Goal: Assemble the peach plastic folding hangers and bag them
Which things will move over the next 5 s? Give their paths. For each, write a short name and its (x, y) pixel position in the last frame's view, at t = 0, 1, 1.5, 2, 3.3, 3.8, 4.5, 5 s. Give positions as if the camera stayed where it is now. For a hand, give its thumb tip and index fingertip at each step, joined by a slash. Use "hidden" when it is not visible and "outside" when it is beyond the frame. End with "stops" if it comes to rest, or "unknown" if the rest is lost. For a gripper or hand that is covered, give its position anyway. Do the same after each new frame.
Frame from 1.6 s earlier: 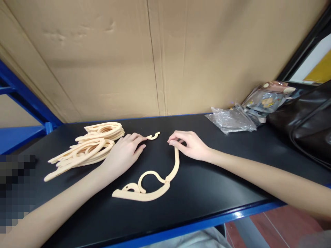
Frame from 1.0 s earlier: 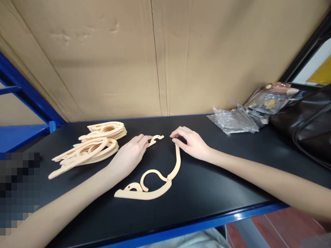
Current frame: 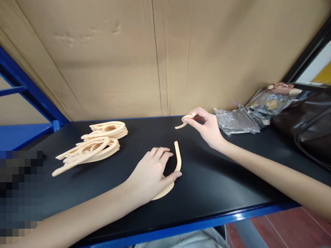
peach plastic folding hanger: (171, 185) (156, 169) (145, 163) (142, 163) (142, 163) (142, 163) (146, 162) (144, 164)
small peach hanger end piece: (185, 121) (189, 131) (187, 140) (183, 144) (180, 149) (179, 149) (183, 151) (182, 150)
left hand: (179, 173)/(174, 158) (178, 163)/(171, 160) (166, 161)/(175, 149) (168, 159)/(165, 159) (178, 155)/(176, 152) (178, 152)/(173, 153) (181, 155)/(178, 153) (180, 154)/(176, 163)
right hand: (187, 119)/(188, 122) (190, 130)/(187, 131) (184, 145)/(192, 143) (184, 147)/(184, 150) (182, 152)/(175, 151) (181, 151)/(172, 151) (184, 156)/(175, 153) (183, 154)/(177, 152)

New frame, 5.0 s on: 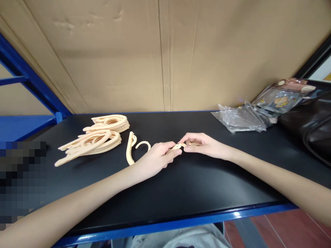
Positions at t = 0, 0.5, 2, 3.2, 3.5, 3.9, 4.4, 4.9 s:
small peach hanger end piece: (185, 145) (187, 146) (197, 165) (201, 160) (201, 163) (202, 166) (201, 162) (201, 165)
left hand: (183, 149)/(178, 158) (182, 149)/(174, 158) (188, 165)/(174, 175) (187, 165)/(183, 163) stops
right hand: (185, 149)/(179, 147) (184, 144)/(181, 150) (186, 162)/(196, 175) (188, 155)/(204, 167) (189, 155)/(206, 169) (189, 159)/(207, 171) (188, 155)/(206, 164) (189, 157)/(207, 167)

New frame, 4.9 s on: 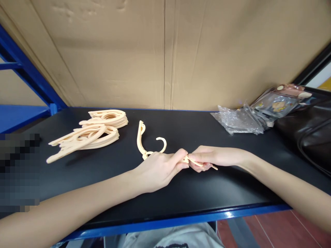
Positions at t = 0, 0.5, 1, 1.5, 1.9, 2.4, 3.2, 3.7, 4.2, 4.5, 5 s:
peach plastic folding hanger: (147, 155) (147, 155) (148, 154) (147, 145) (147, 145) (147, 146) (158, 144) (161, 142) (165, 141) (171, 141) (186, 140)
small peach hanger end piece: (199, 165) (199, 167) (196, 168) (193, 147) (195, 147) (195, 148) (200, 139) (194, 129) (183, 139) hidden hidden
left hand: (185, 163)/(181, 163) (187, 164)/(181, 165) (188, 166)/(183, 165) (182, 154)/(184, 151) (183, 155)/(185, 154) (182, 155)/(184, 155) (181, 158)/(186, 151) (162, 147)/(177, 144) (166, 143)/(175, 135) (167, 144)/(175, 137) (166, 145)/(175, 145)
right hand: (188, 156)/(205, 167) (187, 160)/(206, 168) (191, 163)/(203, 173) (188, 152)/(193, 156) (189, 155)/(194, 155) (188, 157)/(193, 155) (195, 150)/(199, 141) (199, 136)/(197, 139) (192, 144)/(187, 138) (199, 137)/(192, 139) (201, 129)/(201, 129)

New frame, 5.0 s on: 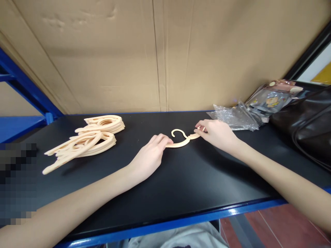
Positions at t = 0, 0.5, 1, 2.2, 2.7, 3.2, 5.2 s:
peach plastic folding hanger: (183, 141) (183, 146) (181, 148) (150, 156) (70, 143) hidden hidden
left hand: (163, 147)/(173, 147) (168, 147)/(176, 148) (173, 156)/(180, 150) (155, 170)/(159, 150) (76, 142)/(68, 135) unknown
right hand: (198, 129)/(198, 129) (186, 143)/(181, 139) (185, 161)/(174, 143) (183, 145)/(180, 139) (181, 148)/(178, 144) stops

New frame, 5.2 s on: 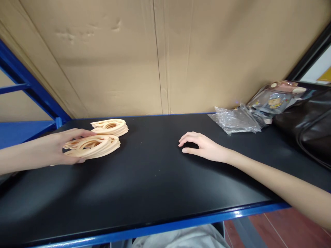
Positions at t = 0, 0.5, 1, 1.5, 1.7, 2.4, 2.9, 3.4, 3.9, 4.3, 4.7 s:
clear plastic bag: (234, 120) (234, 120) (234, 120) (234, 120) (234, 120) (233, 117) (227, 114) (173, 127) (176, 135) (173, 138) (171, 150)
right hand: (183, 151)/(180, 148) (183, 151)/(180, 149) (183, 152)/(180, 149) (183, 152)/(181, 149) (183, 152)/(180, 149) (220, 120)/(224, 119) (215, 115)/(216, 118) (187, 138)/(180, 138) (188, 143)/(182, 138) (189, 147)/(181, 140) (187, 148)/(179, 143)

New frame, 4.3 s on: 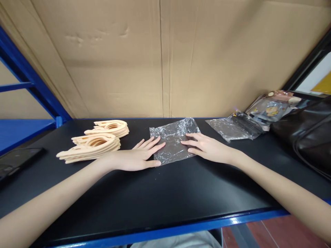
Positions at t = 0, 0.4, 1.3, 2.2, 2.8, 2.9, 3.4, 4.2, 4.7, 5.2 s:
stack of folded peach hangers: (92, 148) (92, 148) (92, 148) (92, 148) (92, 148) (92, 148) (92, 148) (93, 147) (93, 147) (100, 157)
clear plastic bag: (175, 141) (173, 152) (173, 156) (171, 160) (171, 159) (171, 159) (168, 157) (168, 158) (167, 163) (173, 197)
left hand: (161, 162)/(166, 143) (159, 145)/(156, 144) (162, 149)/(156, 136) (156, 154)/(152, 138) (156, 154)/(152, 138) (156, 154)/(151, 138) (84, 150)/(87, 124) (77, 157)/(80, 136) (82, 156)/(85, 140) (91, 167)/(91, 150)
right hand: (190, 150)/(182, 143) (188, 151)/(179, 146) (184, 157)/(177, 142) (184, 153)/(182, 134) (187, 153)/(186, 148) (187, 154)/(185, 147) (186, 156)/(183, 146) (186, 156)/(183, 147) (188, 159)/(183, 149) (196, 179)/(186, 166)

